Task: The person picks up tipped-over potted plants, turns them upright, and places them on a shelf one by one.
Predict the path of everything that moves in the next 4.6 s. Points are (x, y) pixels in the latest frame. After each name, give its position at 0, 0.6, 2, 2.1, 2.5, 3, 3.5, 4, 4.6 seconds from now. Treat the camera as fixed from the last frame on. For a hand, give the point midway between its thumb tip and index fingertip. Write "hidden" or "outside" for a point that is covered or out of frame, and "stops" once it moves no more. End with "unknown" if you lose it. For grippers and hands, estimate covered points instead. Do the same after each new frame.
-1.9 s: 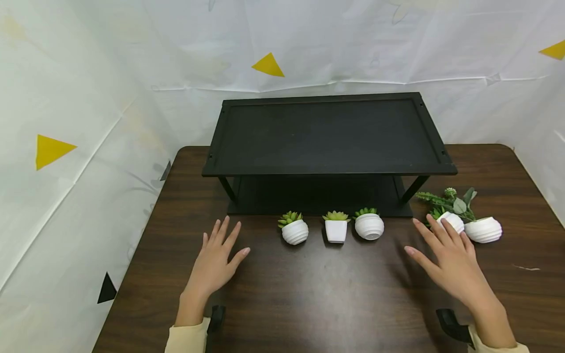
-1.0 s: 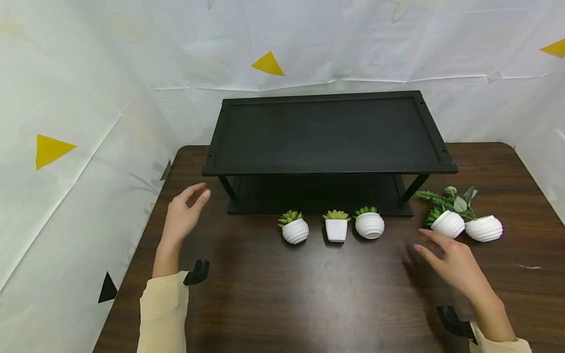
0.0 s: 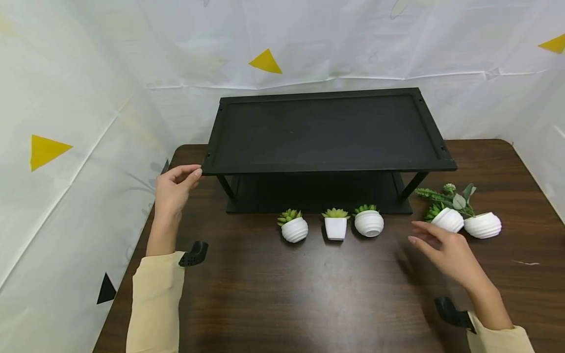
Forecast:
right hand: (406, 230) (403, 217) (482, 211) (482, 214) (480, 217) (480, 220) (484, 221) (484, 221) (485, 225)

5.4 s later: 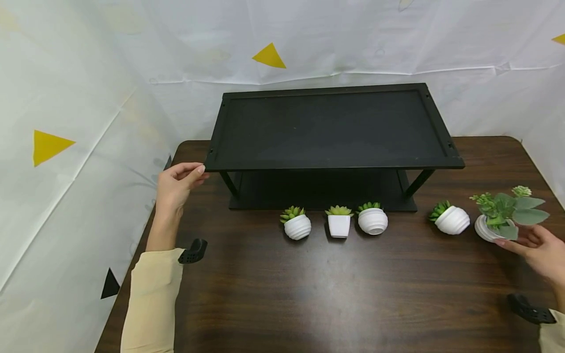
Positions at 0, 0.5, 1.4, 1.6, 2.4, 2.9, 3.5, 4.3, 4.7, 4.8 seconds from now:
leafy fern plant in white ribbed pot: (496, 225) (496, 222) (498, 219) (503, 215) (517, 190) (504, 169) (452, 155) (393, 148) (394, 147) hidden
left hand: (211, 167) (211, 167) (211, 167) (211, 167) (211, 167) (211, 167) (211, 167) (212, 166) (228, 158) unknown
right hand: (490, 225) (489, 220) (496, 222) (499, 218) (514, 195) (502, 174) (450, 160) (394, 154) (392, 154) unknown

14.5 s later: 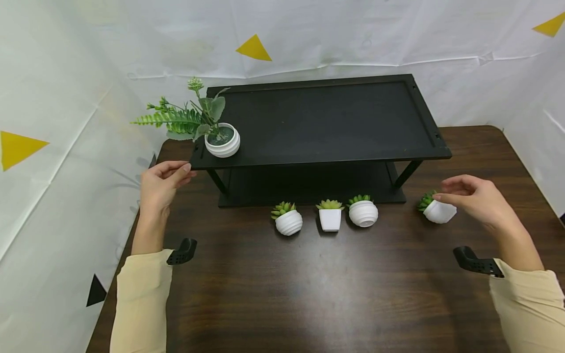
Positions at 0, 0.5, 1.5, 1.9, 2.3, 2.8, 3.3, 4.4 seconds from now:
right hand: (432, 190) (437, 195) (432, 203) (431, 204) (432, 204) (434, 203) (436, 203) (441, 215)

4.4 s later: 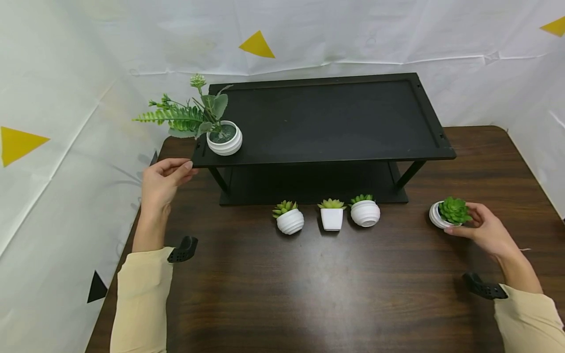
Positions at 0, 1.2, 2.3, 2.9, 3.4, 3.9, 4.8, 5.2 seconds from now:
green succulent in white ribbed pot: (449, 213) (440, 211) (431, 201) (405, 195) (374, 178) (349, 157) (324, 138) (311, 135)
right hand: (443, 215) (437, 212) (429, 205) (404, 200) (373, 185) (350, 164) (328, 144) (315, 139)

